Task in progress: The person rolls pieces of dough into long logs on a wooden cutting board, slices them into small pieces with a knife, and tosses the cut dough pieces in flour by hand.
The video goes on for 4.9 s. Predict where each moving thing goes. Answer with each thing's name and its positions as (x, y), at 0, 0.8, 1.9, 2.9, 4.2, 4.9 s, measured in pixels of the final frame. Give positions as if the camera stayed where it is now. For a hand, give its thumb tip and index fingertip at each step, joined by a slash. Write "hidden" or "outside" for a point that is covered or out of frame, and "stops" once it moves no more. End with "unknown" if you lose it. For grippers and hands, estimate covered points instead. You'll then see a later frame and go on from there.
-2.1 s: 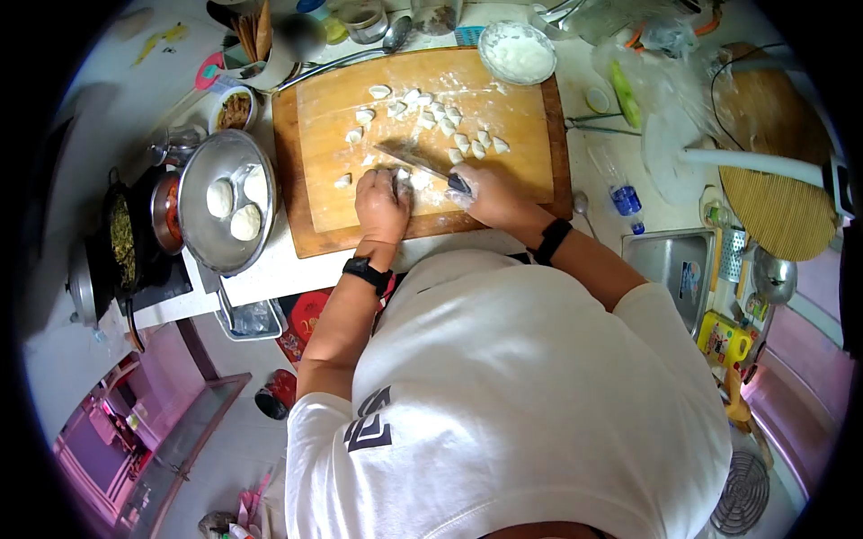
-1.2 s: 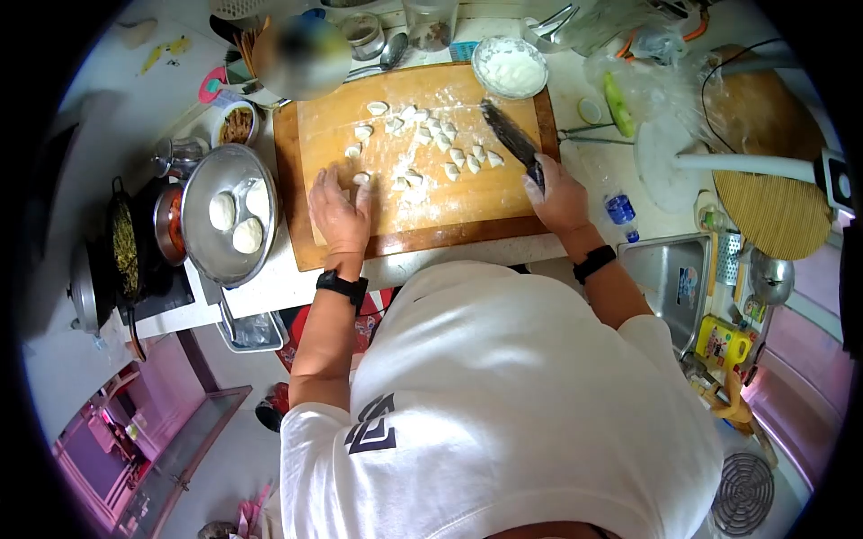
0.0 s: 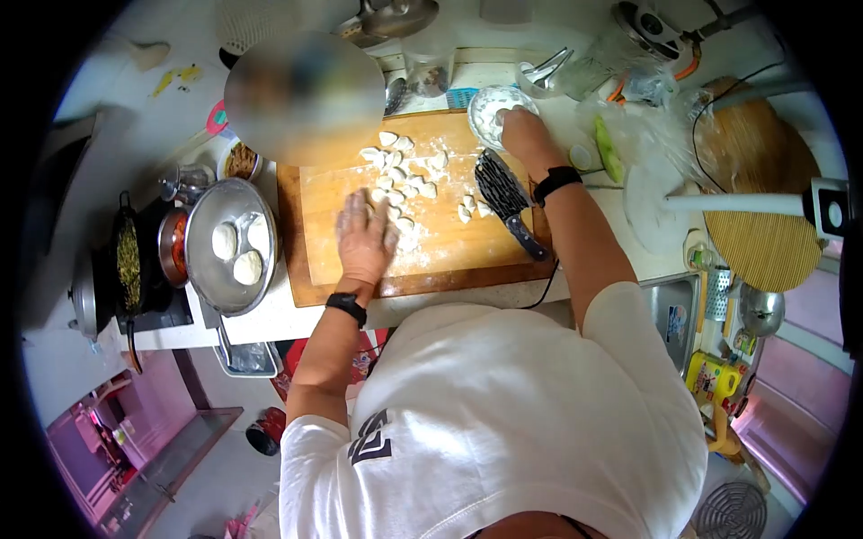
yellow-brown cloth: (719, 431) (719, 431) (719, 431) (719, 431) (634, 352) (235, 279)
left hand: (392, 229)/(386, 199) (384, 161)/(369, 137) (387, 194)/(377, 169) (366, 195)/(359, 171) (224, 276)/(222, 267) (230, 237)/(224, 233)
right hand: (504, 124)/(499, 117) (395, 182)/(393, 153) (430, 198)/(426, 189) (503, 261)/(512, 253) (746, 366)/(749, 352) (173, 272)/(170, 250)

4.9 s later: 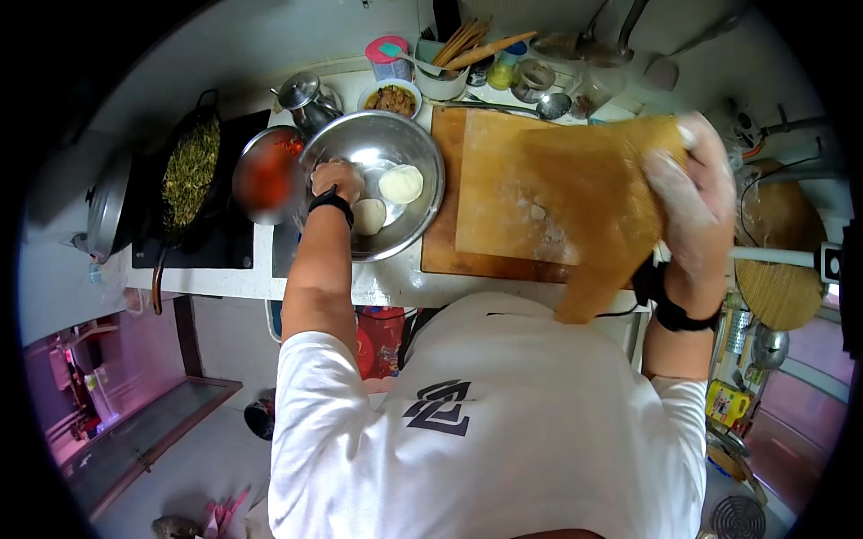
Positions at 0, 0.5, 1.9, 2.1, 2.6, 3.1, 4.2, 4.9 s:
large piece of white dough: (333, 179) (284, 226) (503, 211) (514, 224) (510, 187) (536, 228) (529, 205) (530, 196)
yellow-brown cloth: (593, 195) (382, 160) (379, 191) stops
bunch of small cut dough pieces: (552, 187) (552, 187) (552, 187) (552, 187) (579, 175) (599, 179) stops
left hand: (352, 177)/(340, 172) (292, 227)/(272, 215) (499, 219)/(505, 206) (514, 234)/(518, 223) (537, 186)/(512, 162) (553, 241)/(543, 207) (546, 200)/(522, 170) (553, 187)/(524, 156)
right hand: (652, 158)/(649, 138) (429, 89)/(427, 89) (603, 234)/(606, 224) (579, 239)/(583, 216) (598, 208)/(594, 199) (608, 252)/(610, 248) (580, 230)/(579, 218) (591, 257)/(589, 253)

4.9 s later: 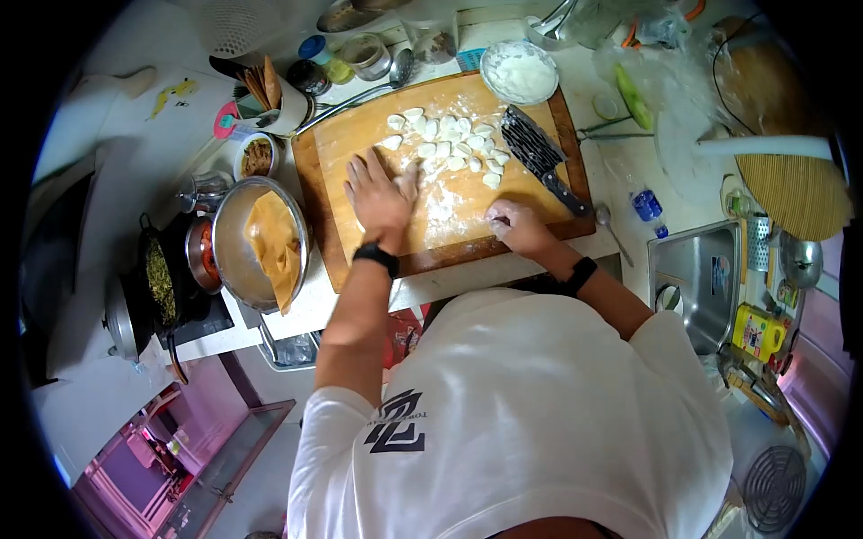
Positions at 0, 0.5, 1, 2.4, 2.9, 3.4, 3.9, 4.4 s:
large piece of white dough: (388, 190) (418, 236) (408, 210) (415, 192) (399, 174) (437, 197) (420, 182) (408, 176)
left hand: (412, 167)/(368, 151) (461, 242)/(433, 208) (446, 188)/(407, 160) (444, 192)/(406, 162) (417, 152)/(370, 133) (450, 205)/(439, 185) (366, 182)/(420, 127) (437, 154)/(410, 109)
right hand: (494, 222)/(490, 218) (497, 212)/(495, 212) (498, 210)/(493, 211) (494, 203)/(496, 185) (507, 204)/(505, 198) (466, 185)/(467, 159) (394, 135)/(410, 75) (363, 144)/(372, 86)

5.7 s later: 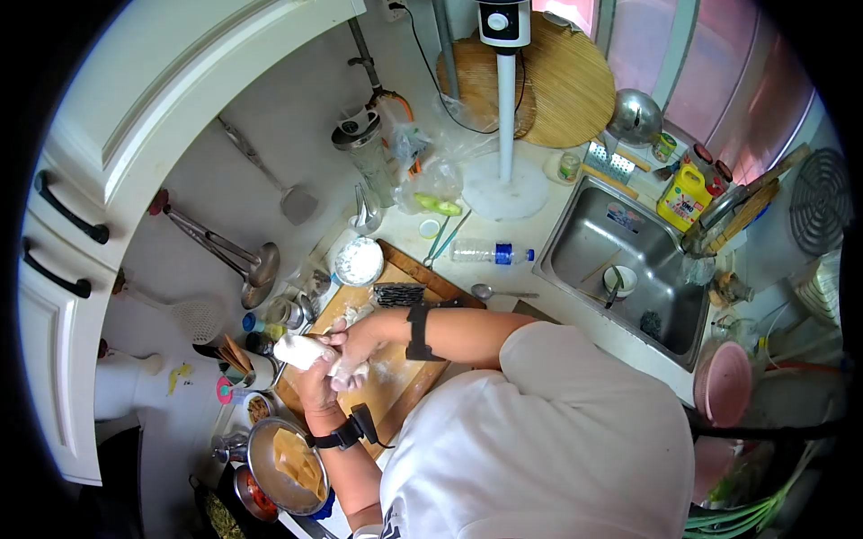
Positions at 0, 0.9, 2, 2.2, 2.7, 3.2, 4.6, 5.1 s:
large piece of white dough: (318, 358) (307, 348) (310, 337) (308, 333) (294, 362) (298, 339) (296, 351) (298, 363)
left hand: (327, 357)/(321, 336) (296, 331)/(300, 337) (300, 318)/(302, 315) (308, 314)/(295, 311) (283, 342)/(275, 351) (283, 339)/(277, 321) (280, 326)/(276, 328) (268, 334)/(268, 346)
right hand: (337, 389)/(342, 387) (492, 88)/(511, 83) (392, 259)/(379, 239) (335, 359)/(302, 315) (320, 389)/(314, 375) (278, 300)/(271, 294) (274, 330)/(267, 325) (314, 391)/(307, 378)

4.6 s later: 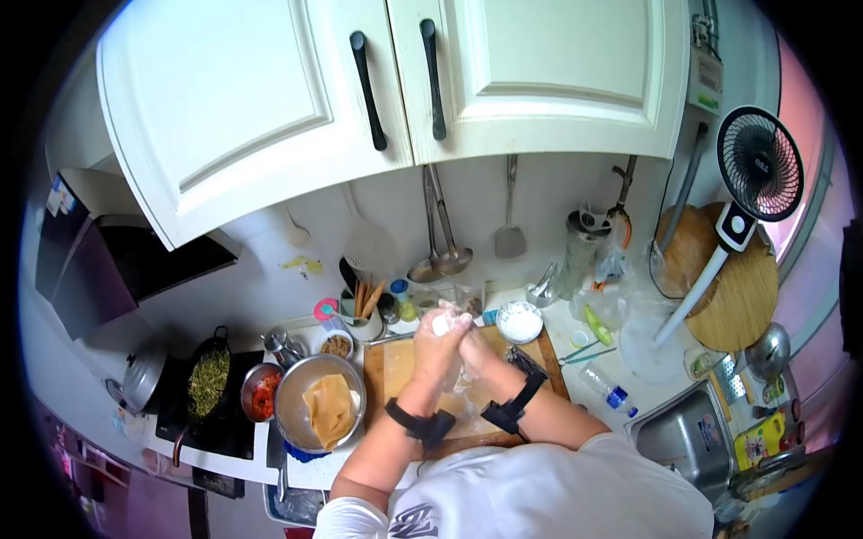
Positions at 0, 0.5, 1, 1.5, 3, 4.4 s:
large piece of white dough: (450, 344) (449, 353) (448, 349) (434, 346) (425, 358) (443, 341)
left hand: (463, 318)/(454, 316) (456, 315)/(447, 323) (460, 350)/(466, 328) (442, 320)/(436, 325) (422, 325)/(427, 327) (441, 322)/(454, 324)
right hand: (448, 315)/(438, 306) (433, 380)/(432, 367) (441, 379)/(438, 378) (425, 382)/(432, 378) (428, 402)/(436, 393) (440, 324)/(441, 312)

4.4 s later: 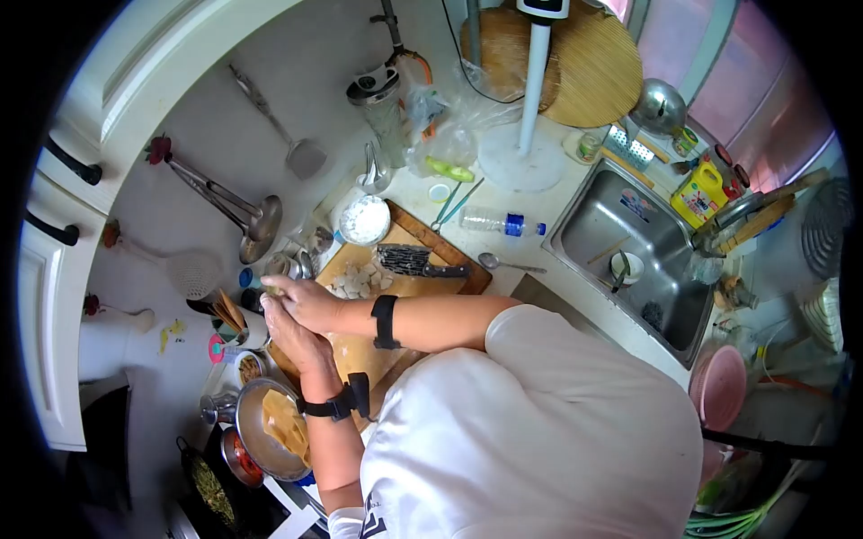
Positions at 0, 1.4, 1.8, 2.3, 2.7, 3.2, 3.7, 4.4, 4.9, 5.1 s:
large piece of white dough: (286, 310) (290, 330) (312, 333) (278, 336) (297, 337) (355, 352) (356, 334) (369, 346) (370, 348) (359, 340)
left hand: (265, 299)/(282, 288) (266, 303)/(281, 322) (310, 317)/(312, 308) (249, 314)/(271, 335) (258, 333)/(272, 335) (349, 372)/(323, 364) (382, 349)/(344, 325) (400, 381)/(361, 360) (393, 383)/(354, 363) (361, 350)/(327, 340)
right hand: (271, 298)/(268, 284) (315, 358)/(315, 345) (318, 367)/(311, 359) (325, 361)/(328, 347) (344, 336)/(344, 322) (389, 345)/(372, 324) (372, 344)/(351, 323) (401, 356)/(378, 332) (406, 352)/(384, 328) (381, 335)/(364, 313)

